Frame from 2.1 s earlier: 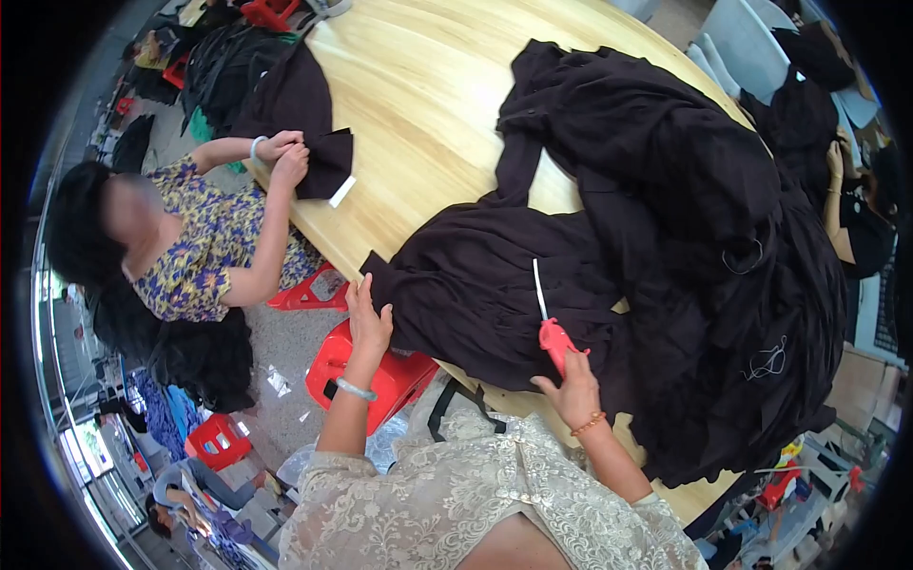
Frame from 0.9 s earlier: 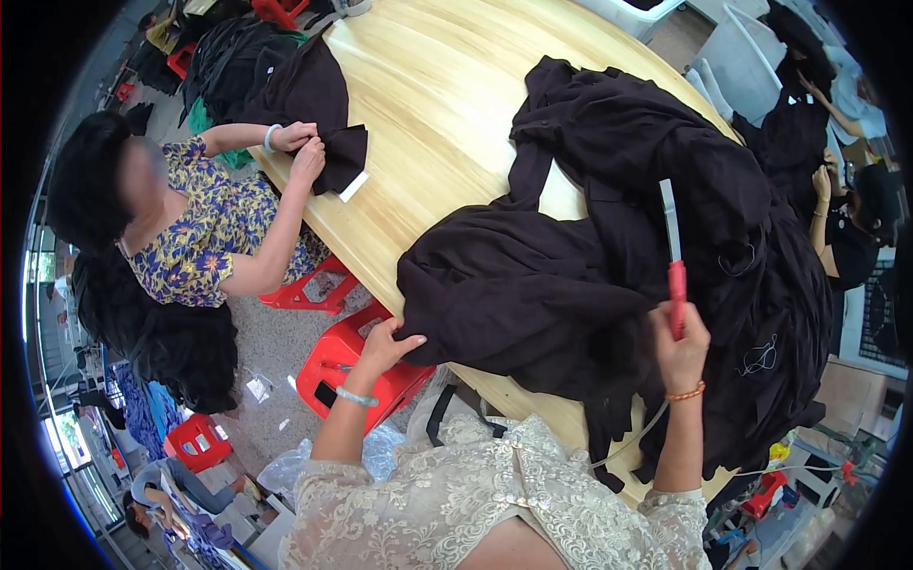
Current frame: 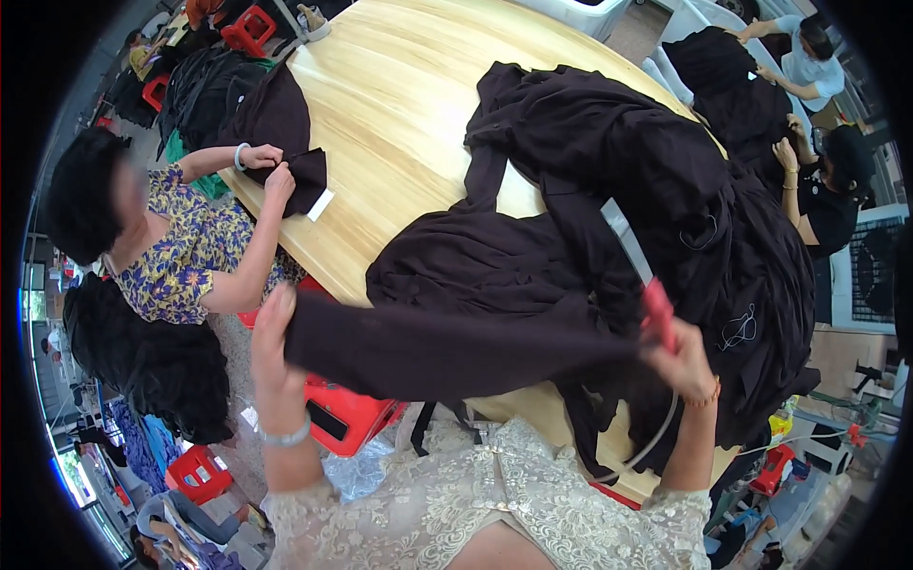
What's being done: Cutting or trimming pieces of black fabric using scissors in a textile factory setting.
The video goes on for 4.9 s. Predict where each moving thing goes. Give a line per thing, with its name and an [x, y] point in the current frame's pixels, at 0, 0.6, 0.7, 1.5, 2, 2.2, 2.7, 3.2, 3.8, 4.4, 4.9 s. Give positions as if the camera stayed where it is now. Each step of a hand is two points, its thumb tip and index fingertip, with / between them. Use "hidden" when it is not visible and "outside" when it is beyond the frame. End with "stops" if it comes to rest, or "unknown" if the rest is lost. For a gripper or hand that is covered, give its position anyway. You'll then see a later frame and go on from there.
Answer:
red-handled thread trimming tool: [652, 288] [541, 320] [541, 321] [607, 254] [556, 376] [551, 360] [579, 261] [579, 379] [600, 351] [532, 334] [522, 324]
black shirt: [485, 328] [482, 288] [482, 290] [503, 288] [498, 268] [493, 288] [487, 293] [488, 302] stops
left hand: [285, 289]/[296, 285] [413, 310]/[399, 296] [411, 311]/[404, 303] [432, 208]/[435, 205] [349, 259]/[362, 258] [386, 311]/[382, 292] [423, 265]/[417, 236] [409, 265]/[407, 256] [451, 296]/[458, 285] [471, 279]/[463, 277] [438, 258]/[442, 262]
right hand: [638, 352]/[641, 342] [539, 374]/[553, 342] [541, 373]/[553, 340] [597, 310]/[603, 297] [574, 429]/[578, 409] [560, 398]/[569, 386] [571, 320]/[585, 291] [581, 430]/[596, 399] [601, 379]/[609, 366] [545, 361]/[555, 344] [532, 350]/[542, 333]

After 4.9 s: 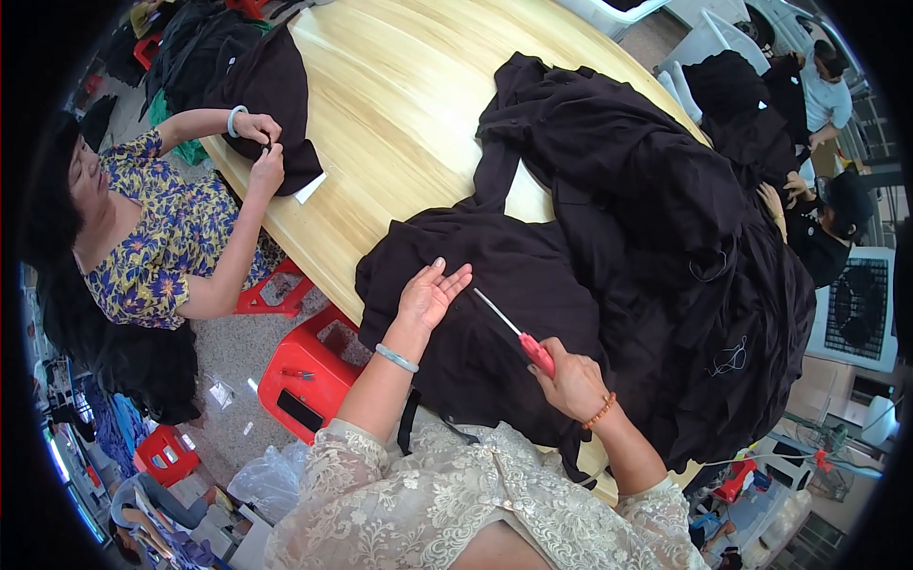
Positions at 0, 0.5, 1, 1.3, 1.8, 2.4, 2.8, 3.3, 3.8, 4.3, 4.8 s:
red-handled thread trimming tool: [526, 341] [521, 319] [534, 364] [530, 368] [528, 369] [530, 377] [499, 390] [493, 392] [454, 224] [564, 376] [577, 392]
black shirt: [485, 311] [481, 312] [483, 315] [485, 313] [486, 311] [480, 313] [476, 315] [455, 313] [443, 293] [489, 333] [507, 332]
left hand: [439, 258]/[443, 263] [440, 272]/[444, 282] [460, 332]/[442, 317] [463, 326]/[448, 309] [456, 321]/[452, 316] [422, 351]/[415, 334] [424, 353]/[422, 345] [419, 349]/[418, 343] [425, 342]/[421, 338] [471, 392]/[477, 386] [475, 382]/[486, 378]
right hand: [534, 368]/[545, 351] [528, 349]/[539, 333] [541, 391]/[549, 371] [540, 394]/[547, 376] [541, 397]/[551, 382] [538, 404]/[547, 388] [515, 412]/[523, 398] [513, 414]/[520, 398] [464, 254]/[467, 235] [561, 397]/[567, 378] [570, 408]/[575, 392]

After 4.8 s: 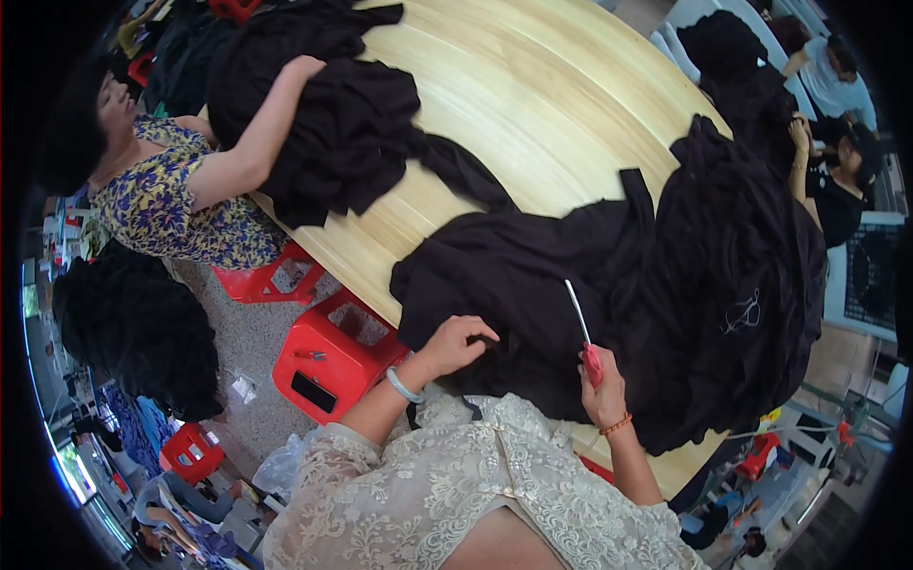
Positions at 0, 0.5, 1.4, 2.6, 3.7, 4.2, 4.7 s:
red-handled thread trimming tool: [589, 351] [551, 393] [516, 392] [589, 283] [625, 309] [581, 372] [587, 357]
black shirt: [516, 296] [517, 295] [522, 282] [571, 127] stops
black shirt: hidden hidden hidden [513, 265] [532, 271] [533, 272] [546, 261]
left hand: [482, 344]/[494, 339] [474, 344]/[474, 340] [470, 297]/[481, 284] [382, 226]/[384, 228] [513, 340]/[514, 332] [528, 309]/[526, 310] [518, 297]/[513, 301]
right hand: [583, 368]/[588, 351] [566, 417]/[570, 401] [528, 409]/[529, 394] [585, 329]/[594, 319] [629, 343]/[641, 342] [585, 400]/[596, 384] [586, 385]/[600, 373]

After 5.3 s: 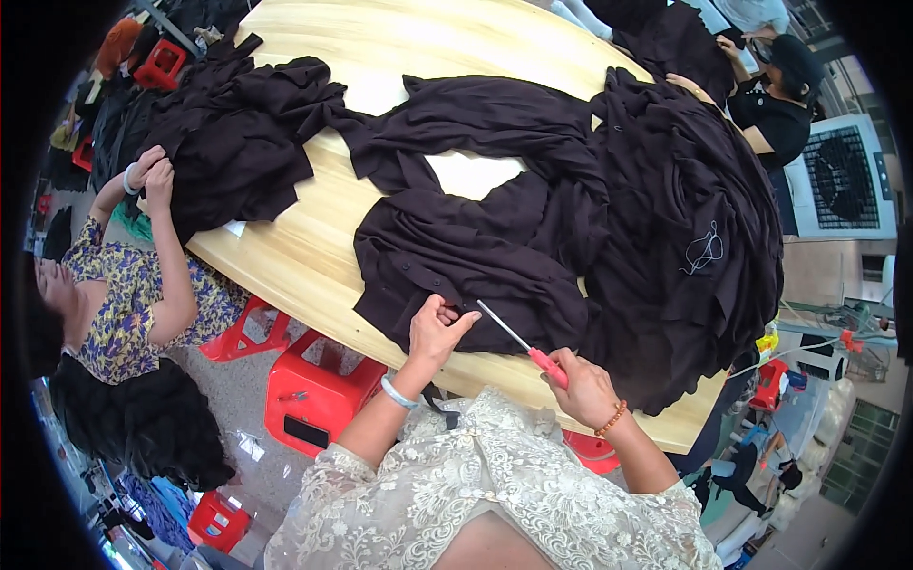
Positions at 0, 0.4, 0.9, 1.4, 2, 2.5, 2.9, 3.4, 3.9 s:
red-handled thread trimming tool: [535, 355] [531, 366] [531, 365] [523, 362] [516, 349] [511, 235] [414, 197] [556, 243] [535, 332]
left hand: [473, 315]/[453, 311] [455, 310]/[448, 306] [455, 310]/[449, 317] [446, 302]/[440, 297] [452, 304]/[443, 315] [472, 354]/[471, 362] [414, 287]/[419, 297] [403, 262]/[412, 256] [432, 268]/[425, 272]
right hand: [546, 377]/[554, 363] [545, 392]/[551, 377] [544, 389]/[551, 375] [537, 382]/[541, 366] [528, 376]/[537, 363] [508, 264]/[531, 272] [435, 242]/[447, 223] [558, 277]/[579, 279] [550, 357]/[558, 345]

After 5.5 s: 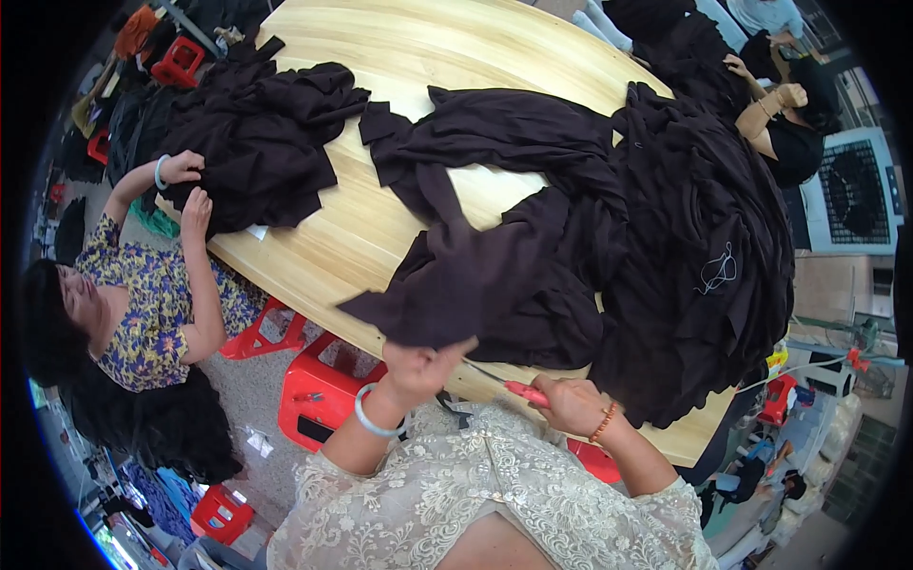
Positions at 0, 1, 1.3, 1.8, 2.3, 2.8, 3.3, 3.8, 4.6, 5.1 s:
red-handled thread trimming tool: [514, 386] [560, 291] [549, 291] [531, 294] [532, 335] [504, 386] [521, 374] [521, 357] [539, 314] [582, 293]
black shirt: [478, 278] [512, 127] stops
black shirt: [535, 321] [492, 289] [495, 291] [473, 294] [472, 297] [474, 297] [478, 292] [476, 289] [466, 286] [490, 287]
left hand: [460, 340]/[460, 326] [468, 320]/[476, 288] [441, 306]/[447, 302] [382, 344]/[371, 315] [432, 332]/[431, 331] [431, 333]/[428, 337] [452, 337]/[447, 334] [459, 327]/[459, 331] [389, 325]/[381, 314] [424, 360]/[419, 339]
right hand: [535, 403]/[538, 387] [555, 310]/[569, 317] [549, 314]/[566, 323] [537, 316]/[552, 322] [546, 356]/[555, 341] [527, 405]/[535, 388] [538, 394]/[542, 378] [537, 385]/[548, 368] [542, 338]/[541, 310] [584, 318]/[590, 284]

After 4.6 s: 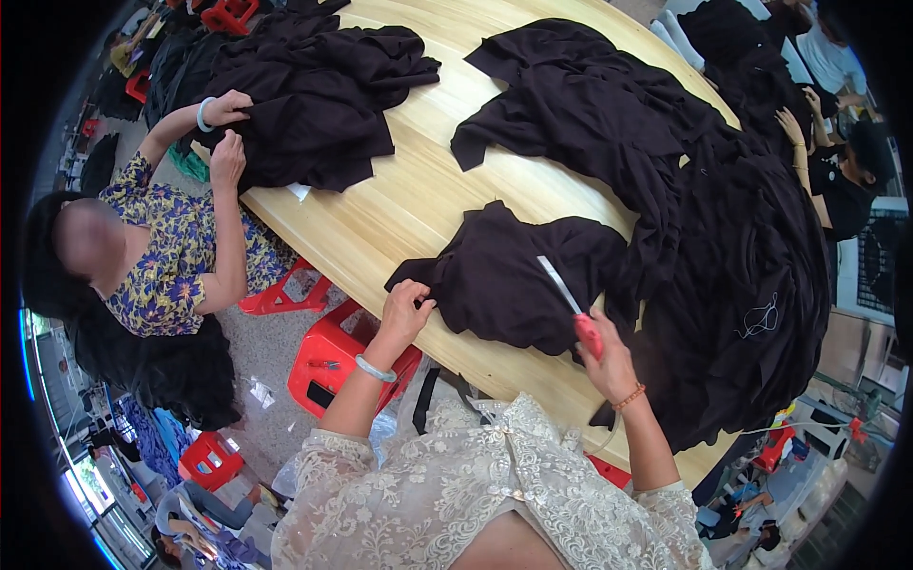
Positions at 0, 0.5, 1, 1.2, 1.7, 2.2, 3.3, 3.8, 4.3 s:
red-handled thread trimming tool: [583, 322] [625, 308] [574, 349] [569, 351] [547, 363] [542, 362] [529, 387] [517, 386] [516, 385]
black shirt: [516, 279] [539, 285] [539, 283] [540, 284] [540, 283] [538, 284] [530, 288] [529, 288] [540, 289]
left hand: [428, 304]/[422, 291] [457, 346]/[456, 324] [472, 329]/[468, 312] [479, 311]/[478, 304] [472, 320]/[469, 314] [473, 324]/[469, 316] [441, 351]/[435, 344] [445, 350]/[439, 342] [440, 331]/[436, 324]
right hand: [581, 346]/[586, 318] [623, 334]/[635, 301] [583, 370]/[582, 341] [579, 371]/[576, 343] [561, 388]/[568, 370] [557, 392]/[564, 374] [545, 409]/[550, 391] [534, 410]/[544, 394] [530, 409]/[535, 392]

